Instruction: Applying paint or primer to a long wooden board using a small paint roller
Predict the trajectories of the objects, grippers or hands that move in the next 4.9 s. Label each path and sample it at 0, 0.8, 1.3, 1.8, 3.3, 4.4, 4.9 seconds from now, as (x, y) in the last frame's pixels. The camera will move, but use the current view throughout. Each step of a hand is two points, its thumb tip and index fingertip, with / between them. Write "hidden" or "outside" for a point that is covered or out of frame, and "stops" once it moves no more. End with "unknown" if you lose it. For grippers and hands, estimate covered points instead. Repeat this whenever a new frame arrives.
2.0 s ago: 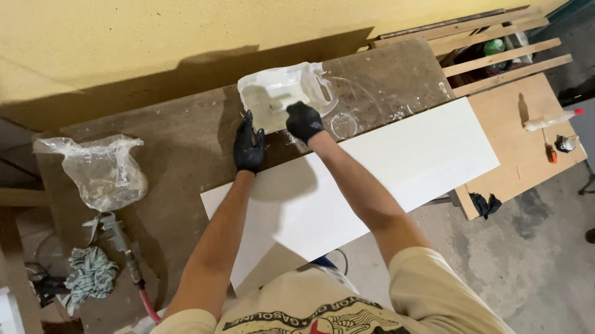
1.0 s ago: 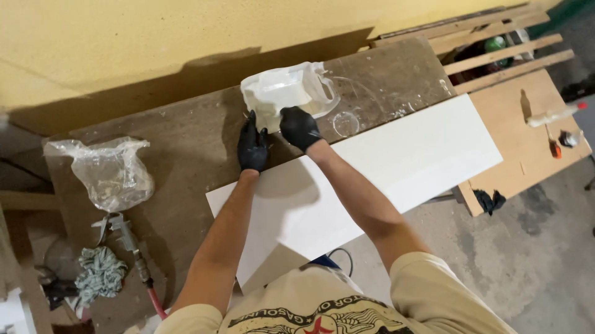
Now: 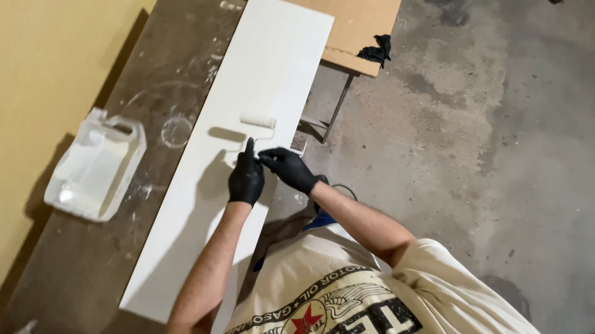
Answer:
small white paint roller: (258, 133) (282, 47) (256, 136) (299, 44) (287, 104) (304, 51) (289, 108)
left hand: (257, 162)/(252, 139) (280, 56)/(281, 51) (251, 153)/(253, 142) (295, 53)/(297, 50) (285, 119)/(284, 111) (302, 61)/(302, 57) (286, 126)/(286, 116)
right hand: (258, 158)/(261, 155) (329, 141)/(325, 142) (322, 156)/(318, 154) (342, 152)/(338, 152) (344, 149)/(341, 152) (365, 157)/(359, 158) (364, 160)/(359, 160)

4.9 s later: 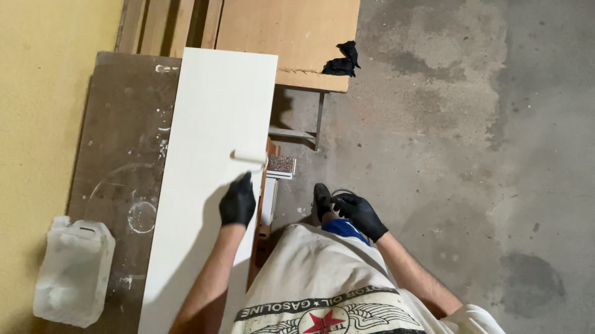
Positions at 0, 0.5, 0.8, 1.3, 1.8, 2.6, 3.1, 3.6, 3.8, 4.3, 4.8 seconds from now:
small white paint roller: (249, 163) (259, 98) (252, 152) (235, 256) (246, 219) (255, 128) (223, 292) (232, 168) (230, 204) (227, 215) (247, 70)
left hand: (249, 183)/(248, 171) (258, 109)/(258, 102) (249, 169)/(249, 158) (236, 276)/(234, 262) (246, 241)/(245, 227) (255, 139)/(257, 131) (222, 316)/(220, 301) (230, 183)/(231, 173) (230, 223)/(230, 211) (227, 232)/(224, 220) (242, 84)/(247, 76)
right hand: (338, 202)/(334, 201) (325, 193)/(322, 196) (325, 204)/(322, 206) (309, 261)/(308, 253) (320, 252)/(318, 250) (328, 252)/(325, 249) (303, 271)/(304, 266) (312, 265)/(311, 261) (311, 259)/(310, 256) (304, 256)/(304, 252) (325, 234)/(319, 234)

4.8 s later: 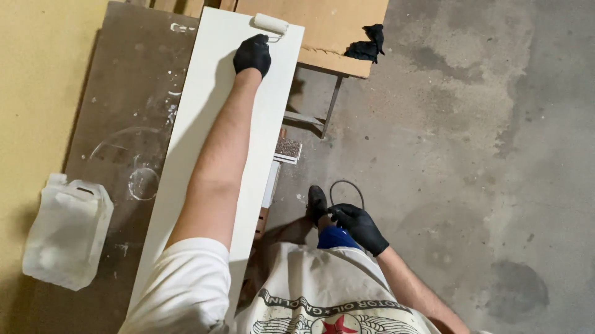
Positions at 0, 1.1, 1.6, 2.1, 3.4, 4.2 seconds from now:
small white paint roller: (269, 31) (233, 125) (197, 253) (210, 165) (198, 133) (178, 221)
left hand: (263, 45)/(268, 38) (231, 141)/(232, 132) (194, 275)/(194, 263) (211, 181)/(211, 170) (197, 147)/(199, 137) (179, 241)/(179, 228)
right hand: (335, 212)/(329, 212) (308, 236)/(305, 233) (294, 263)/(296, 255) (285, 272)/(287, 265) (290, 271)/(289, 269) (272, 307)/(274, 302)

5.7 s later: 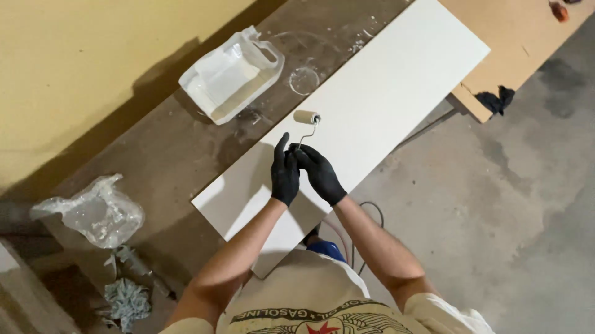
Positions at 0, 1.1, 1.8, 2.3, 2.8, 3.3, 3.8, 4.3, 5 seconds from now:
small white paint roller: (305, 129) (255, 61) (232, 82) (226, 87) (237, 66) (255, 54) (261, 54) (243, 70) (232, 90)
left hand: (290, 153)/(284, 134) (232, 109)/(214, 95) (229, 112)/(208, 97) (229, 113)/(210, 100) (225, 114)/(208, 99) (225, 114)/(209, 100) (227, 113)/(211, 98) stops
right hand: (296, 151)/(294, 143) (240, 53)/(251, 55) (239, 80)/(241, 72) (231, 85)/(233, 79) (241, 60)/(248, 53) (251, 37)/(254, 39) (251, 31)/(255, 38) (256, 56)/(258, 60) (238, 89)/(238, 86)

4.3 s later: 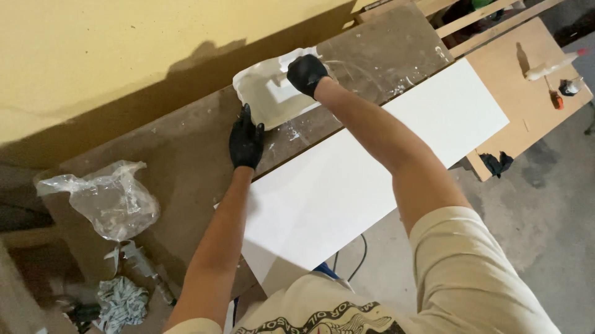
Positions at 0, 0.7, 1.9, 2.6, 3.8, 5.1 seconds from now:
small white paint roller: (282, 83) (267, 101) (324, 143) (262, 230) (279, 223) (261, 256)
left hand: (260, 124)/(247, 106) (263, 123)/(248, 109) (246, 129)/(233, 115) (243, 252)/(249, 237) (266, 234)/(271, 227) (242, 272)/(255, 259)
right hand: (299, 74)/(299, 78) (274, 101)/(274, 97) (326, 173)/(322, 163) (286, 303)/(282, 294) (299, 320)/(298, 311) (319, 320)/(315, 316)

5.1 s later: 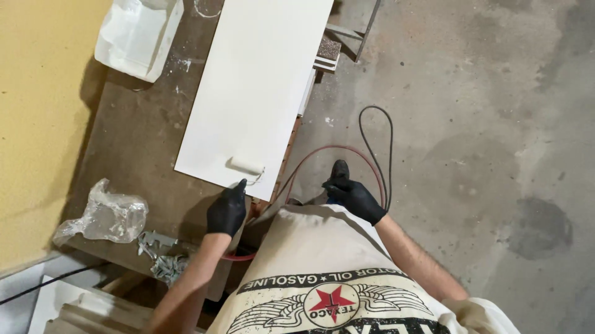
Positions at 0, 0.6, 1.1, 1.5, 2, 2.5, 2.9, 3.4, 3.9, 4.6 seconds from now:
small white paint roller: (246, 173) (260, 155) (293, 57) (256, 177) (289, 87) (284, 98) (289, 90) (279, 124) (264, 176) (269, 81)
left hand: (241, 193)/(244, 178) (258, 176)/(259, 164) (288, 69)/(291, 60) (253, 197)/(255, 181) (285, 104)/(289, 94) (280, 116)/(282, 107) (286, 107)/(287, 97) (275, 140)/(278, 131) (259, 198)/(260, 183) (269, 97)/(270, 87)
right hand: (326, 184)/(325, 183) (333, 181)/(334, 178) (349, 179)/(349, 175) (340, 180)/(342, 177) (358, 182)/(355, 179) (359, 184)/(356, 181) (363, 182)/(360, 179) (348, 187)/(347, 184) (344, 189)/(343, 186) (349, 187)/(346, 184)

